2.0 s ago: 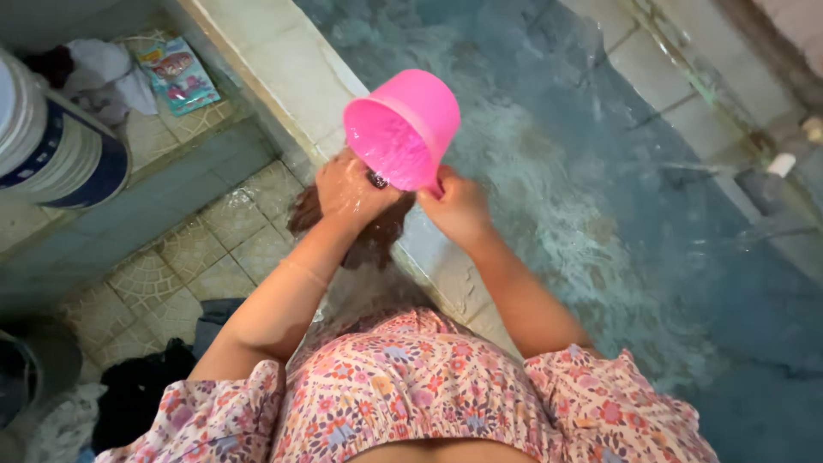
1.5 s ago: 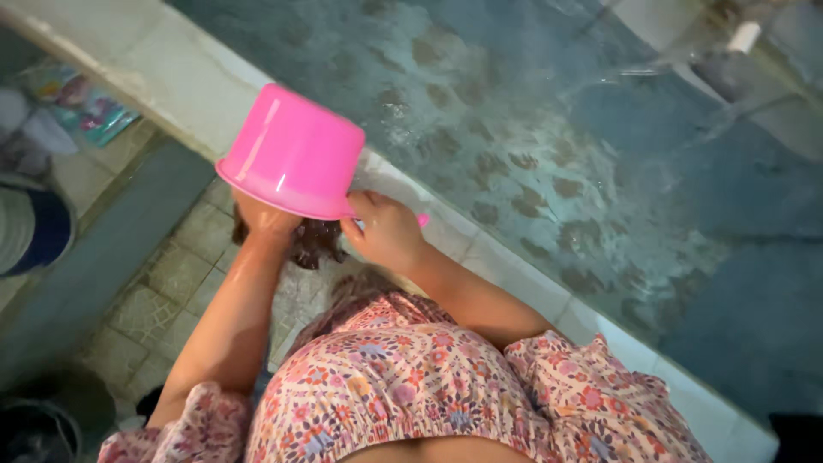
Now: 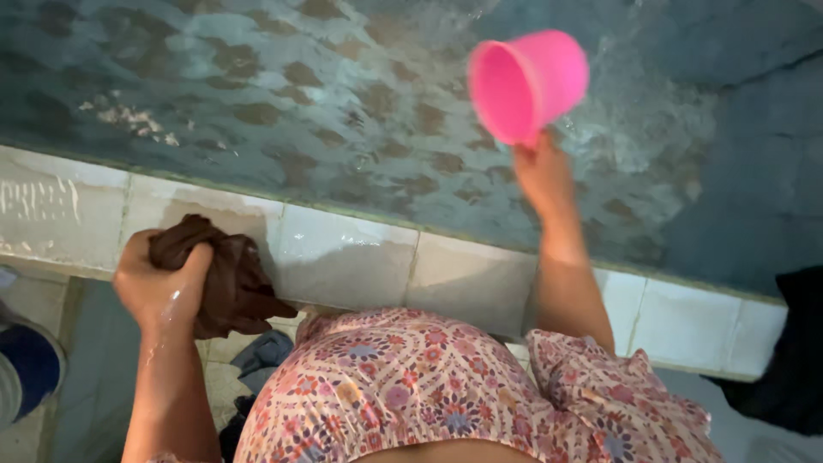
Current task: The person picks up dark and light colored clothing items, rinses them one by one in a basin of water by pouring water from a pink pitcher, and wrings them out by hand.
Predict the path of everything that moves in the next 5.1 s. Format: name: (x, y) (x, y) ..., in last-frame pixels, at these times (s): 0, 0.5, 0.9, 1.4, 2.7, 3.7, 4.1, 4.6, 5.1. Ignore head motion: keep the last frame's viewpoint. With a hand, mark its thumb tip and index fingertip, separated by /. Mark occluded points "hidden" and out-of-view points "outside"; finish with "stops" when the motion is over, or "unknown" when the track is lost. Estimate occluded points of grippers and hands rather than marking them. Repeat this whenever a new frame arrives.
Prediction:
pink plastic water dipper: (527, 85) (585, 98) (469, 135) (327, 137) (425, 152) (173, 184) (161, 171) (429, 135) (311, 140)
dark brown garment: (225, 277) (224, 272) (223, 259) (254, 250) (257, 250) (257, 258) (265, 255) (254, 259) (254, 260)
left hand: (202, 244)/(172, 237) (215, 218)/(186, 209) (216, 201)/(189, 195) (252, 180)/(228, 161) (261, 232)/(221, 189) (242, 223)/(220, 185) (247, 213)/(230, 183) (301, 243)/(237, 188) (294, 235)/(247, 192)
right hand: (516, 143)/(528, 135) (569, 141)/(583, 142) (488, 156)/(489, 163) (392, 156)/(401, 157) (452, 160)/(459, 161) (297, 174)/(306, 162) (290, 166)/(302, 148) (442, 144)/(453, 141) (382, 141)/(388, 147)

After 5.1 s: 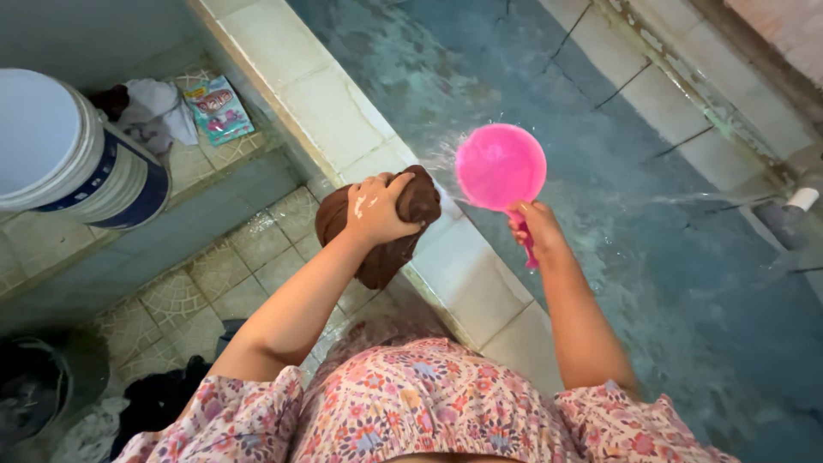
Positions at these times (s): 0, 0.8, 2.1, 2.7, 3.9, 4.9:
pink plastic water dipper: (502, 167) (448, 76) (284, 114) stops
dark brown garment: (379, 226) (401, 227) (510, 163) (809, 288) outside outside
left hand: (419, 228)/(410, 177) (421, 221)/(399, 176) (487, 107)/(523, 92) (595, 246)/(584, 254) (341, 247)/(335, 245) outside
right hand: (512, 205)/(514, 212) (460, 138)/(480, 129) (499, 251)/(536, 179) outside (421, 261)/(423, 224) (309, 356)/(300, 330)

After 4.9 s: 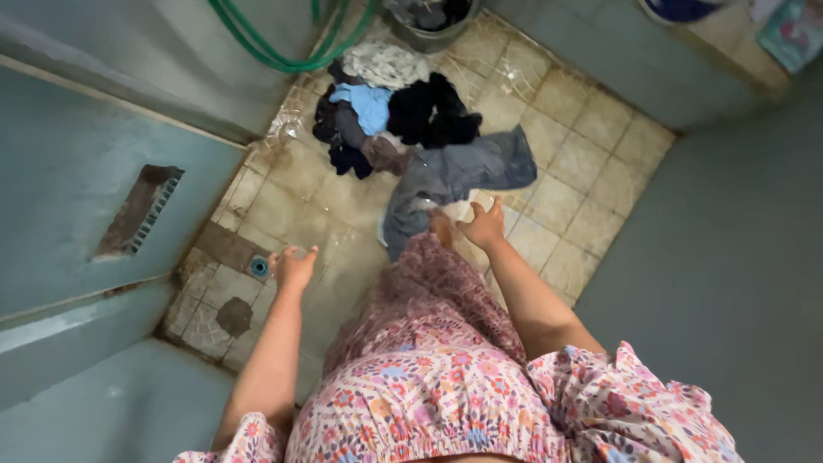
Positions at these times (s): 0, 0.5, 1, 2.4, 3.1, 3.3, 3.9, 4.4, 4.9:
light blue garment: (365, 105) (365, 105) (365, 105) (414, 120) (651, 215) (739, 244) (809, 282) (780, 289) (729, 267)
left hand: (319, 247)/(296, 244) (334, 210)/(316, 209) (342, 203)/(332, 203) (360, 181)/(353, 174) (604, 112)/(614, 107) (708, 119)/(725, 115) (801, 109)/outside (613, 276)/(604, 266) (750, 182)/(763, 173)
right hand: (455, 225)/(473, 203) (395, 133)/(406, 128) (372, 144)/(370, 141) (458, 99)/(458, 93) outside outside outside outside outside

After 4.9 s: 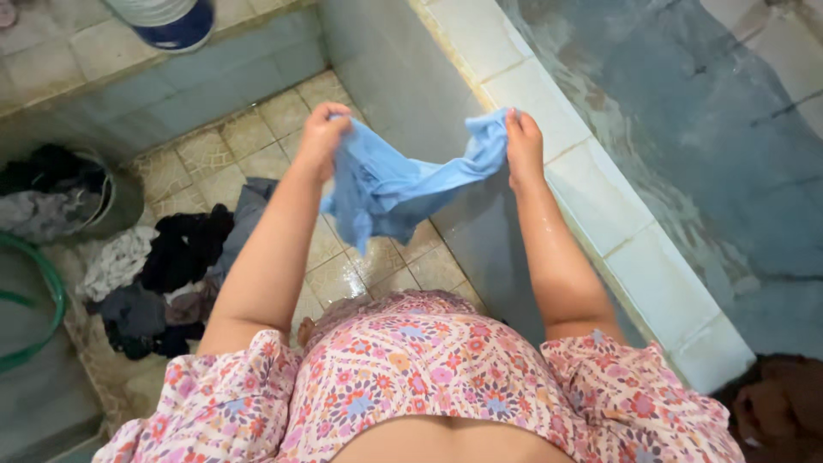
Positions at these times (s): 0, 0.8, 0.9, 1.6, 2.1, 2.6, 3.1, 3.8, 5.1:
pink plastic water dipper: (504, 15) (504, 15) (504, 15) (504, 15) (504, 15) (504, 15) (504, 15) (504, 15) (548, 169)
light blue garment: (401, 183) (362, 166) (362, 156) (431, 199) (443, 207) (389, 186) (392, 178) (367, 155) (337, 219)
left hand: (348, 125)/(346, 112) (322, 86)/(291, 50) (316, 97)/(268, 59) (278, 148)/(276, 139) (422, 200)/(410, 191) (363, 130)/(359, 124) (393, 136)/(394, 84) (419, 186)/(408, 161) (361, 205)/(337, 191)
right hand: (511, 111)/(501, 116) (416, 144)/(413, 131) (424, 127)/(421, 127) (491, 121)/(507, 129) (475, 134)/(493, 148) (481, 148)/(476, 143) (402, 123)/(415, 89) (351, 94)/(356, 18) (552, 191)/(551, 201)

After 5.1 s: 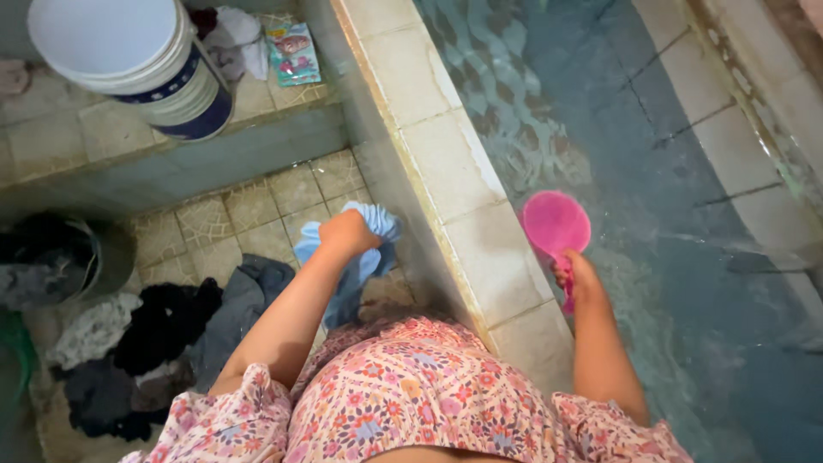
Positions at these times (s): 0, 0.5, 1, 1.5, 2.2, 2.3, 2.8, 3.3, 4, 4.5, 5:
pink plastic water dipper: (556, 224) (504, 154) (415, 184) (524, 127) (541, 228) (540, 213) (533, 161) (537, 151) (538, 232) (525, 170) (506, 134)
light blue garment: (354, 255) (373, 200) (349, 258) (404, 237) (408, 222) (413, 224) (423, 220) (424, 225) (420, 215) (413, 213) (426, 216)
left hand: (377, 244)/(355, 229) (381, 217)/(361, 173) (377, 256)/(375, 231) (431, 229)/(429, 194) (460, 231)/(459, 187) (462, 232)/(461, 188) (473, 231)/(474, 183) (473, 228)/(472, 183) (458, 251)/(446, 190) (434, 193)/(429, 164) (449, 188)/(451, 156)
right hand: (559, 246)/(558, 254) (513, 206)/(519, 195) (436, 232)/(451, 223) (517, 189)/(534, 179) (545, 243)/(543, 251) (549, 237)/(547, 244) (535, 206)/(547, 202) (526, 212)/(544, 211) (537, 253)/(535, 260) (531, 212)/(534, 213) (502, 189)/(519, 186)

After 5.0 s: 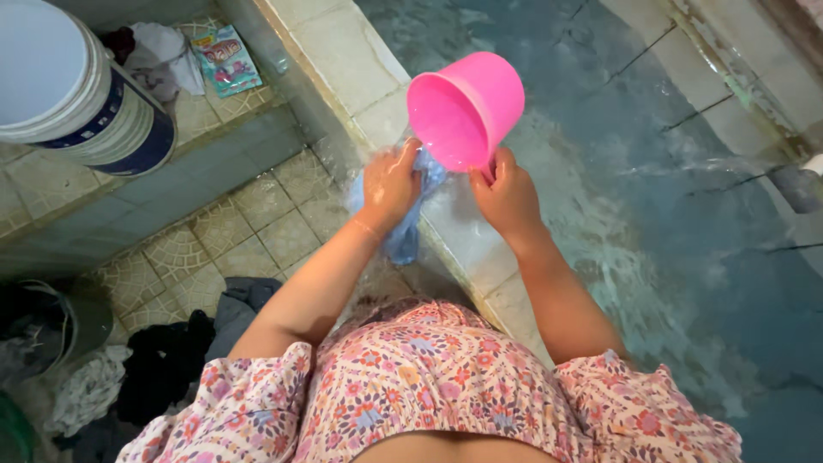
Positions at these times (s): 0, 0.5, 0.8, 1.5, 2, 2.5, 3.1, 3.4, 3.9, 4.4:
pink plastic water dipper: (465, 111) (557, 146) (512, 204) (476, 121) (488, 96) (533, 201) (494, 134) (452, 120) (422, 109) (596, 139)
light blue garment: (401, 206) (388, 200) (387, 200) (398, 200) (404, 202) (343, 194) (366, 187) (374, 223) (380, 213) (402, 203)
left hand: (420, 174)/(417, 141) (421, 183)/(407, 145) (421, 181)/(410, 151) (423, 178)/(412, 126) (441, 200)/(423, 149) (344, 181)/(345, 143) (366, 155)/(357, 133) (383, 192)/(366, 166) (377, 194)/(368, 170) (434, 176)/(423, 143)
right hand: (472, 167)/(489, 162) (553, 188)/(556, 180) (511, 219)/(514, 229) (486, 165)/(488, 169) (493, 160)/(504, 161) (526, 222)/(528, 230) (504, 188)/(503, 185) (462, 183)/(466, 178) (434, 179)/(439, 156) (576, 192)/(584, 184)

